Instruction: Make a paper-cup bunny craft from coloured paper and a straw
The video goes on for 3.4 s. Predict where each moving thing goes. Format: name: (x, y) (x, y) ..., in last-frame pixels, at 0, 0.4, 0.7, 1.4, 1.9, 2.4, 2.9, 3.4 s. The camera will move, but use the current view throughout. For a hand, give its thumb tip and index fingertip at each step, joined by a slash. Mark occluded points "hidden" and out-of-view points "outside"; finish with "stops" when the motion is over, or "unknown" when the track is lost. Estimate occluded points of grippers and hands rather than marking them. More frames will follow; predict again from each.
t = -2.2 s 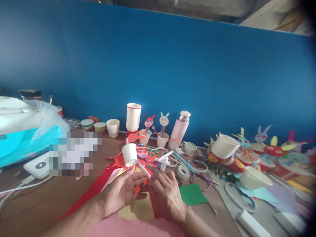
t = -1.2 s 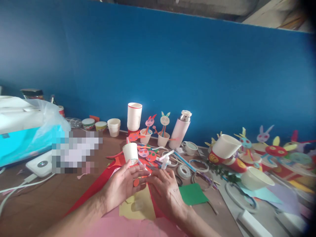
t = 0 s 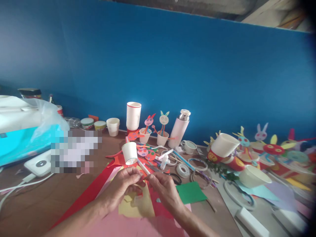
small red paper cutout: (140, 195) (140, 194) (141, 192) (143, 189) (145, 187) (146, 181) (146, 184) (144, 179)
left hand: (142, 175)/(141, 179) (138, 173)/(136, 174) (139, 173)/(136, 174) (138, 174)/(136, 173) (135, 179)/(139, 178) (140, 179)/(144, 176) (143, 181)/(142, 185) (142, 175)/(140, 184)
right hand: (150, 176)/(147, 186) (146, 193)/(143, 195) (145, 194)/(141, 195) (147, 195)/(142, 191) (151, 187)/(143, 186) (149, 180)/(148, 174) (149, 178)/(147, 173) (149, 180)/(149, 185)

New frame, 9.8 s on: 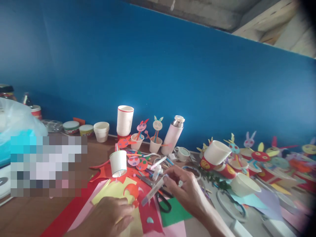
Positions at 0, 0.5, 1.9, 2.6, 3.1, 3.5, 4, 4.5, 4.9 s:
white marker pen: (154, 190) (139, 203) (156, 203) (162, 205) (157, 189) (160, 193) (170, 177) (158, 188) (155, 206)
lavender marker cap: (145, 201) (128, 214) (134, 212) (134, 219) hidden hidden hidden (115, 196) (117, 200)
right hand: (166, 178)/(165, 182) (151, 193)/(149, 194) (145, 199)/(147, 210) (142, 211)/(141, 220) (142, 194)/(138, 211) (145, 197)/(137, 208) (157, 175)/(155, 186) (146, 184)/(144, 187) (140, 199)/(140, 191)

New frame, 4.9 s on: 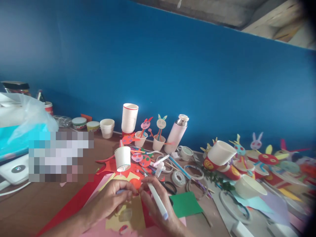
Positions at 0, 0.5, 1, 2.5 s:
lavender marker cap: (121, 192) (118, 184) (123, 195) (121, 196)
left hand: (135, 191)/(136, 195) (133, 184)/(133, 186) (136, 193)/(138, 198) (137, 195)/(132, 205)

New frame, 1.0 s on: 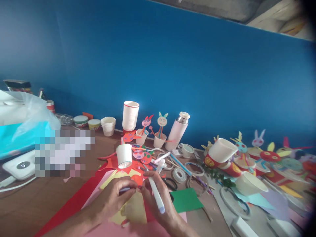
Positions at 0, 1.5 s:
left hand: (138, 188)/(140, 194) (139, 190)/(134, 200)

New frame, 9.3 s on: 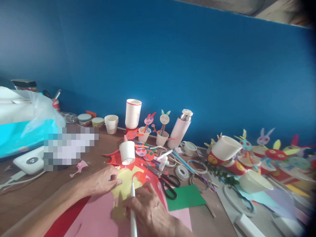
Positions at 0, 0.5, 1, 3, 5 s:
white marker pen: (133, 211) (154, 192) (158, 189) (148, 196) (165, 195)
lavender marker cap: hidden (116, 174) (125, 186) hidden hidden
left hand: (118, 179)/(108, 184) (129, 171)/(121, 182) (138, 188)/(134, 194) unknown
right hand: (130, 213)/(124, 206) (143, 187)/(143, 181) (145, 183)/(147, 179) (149, 200)/(144, 187) (154, 194)/(154, 198)

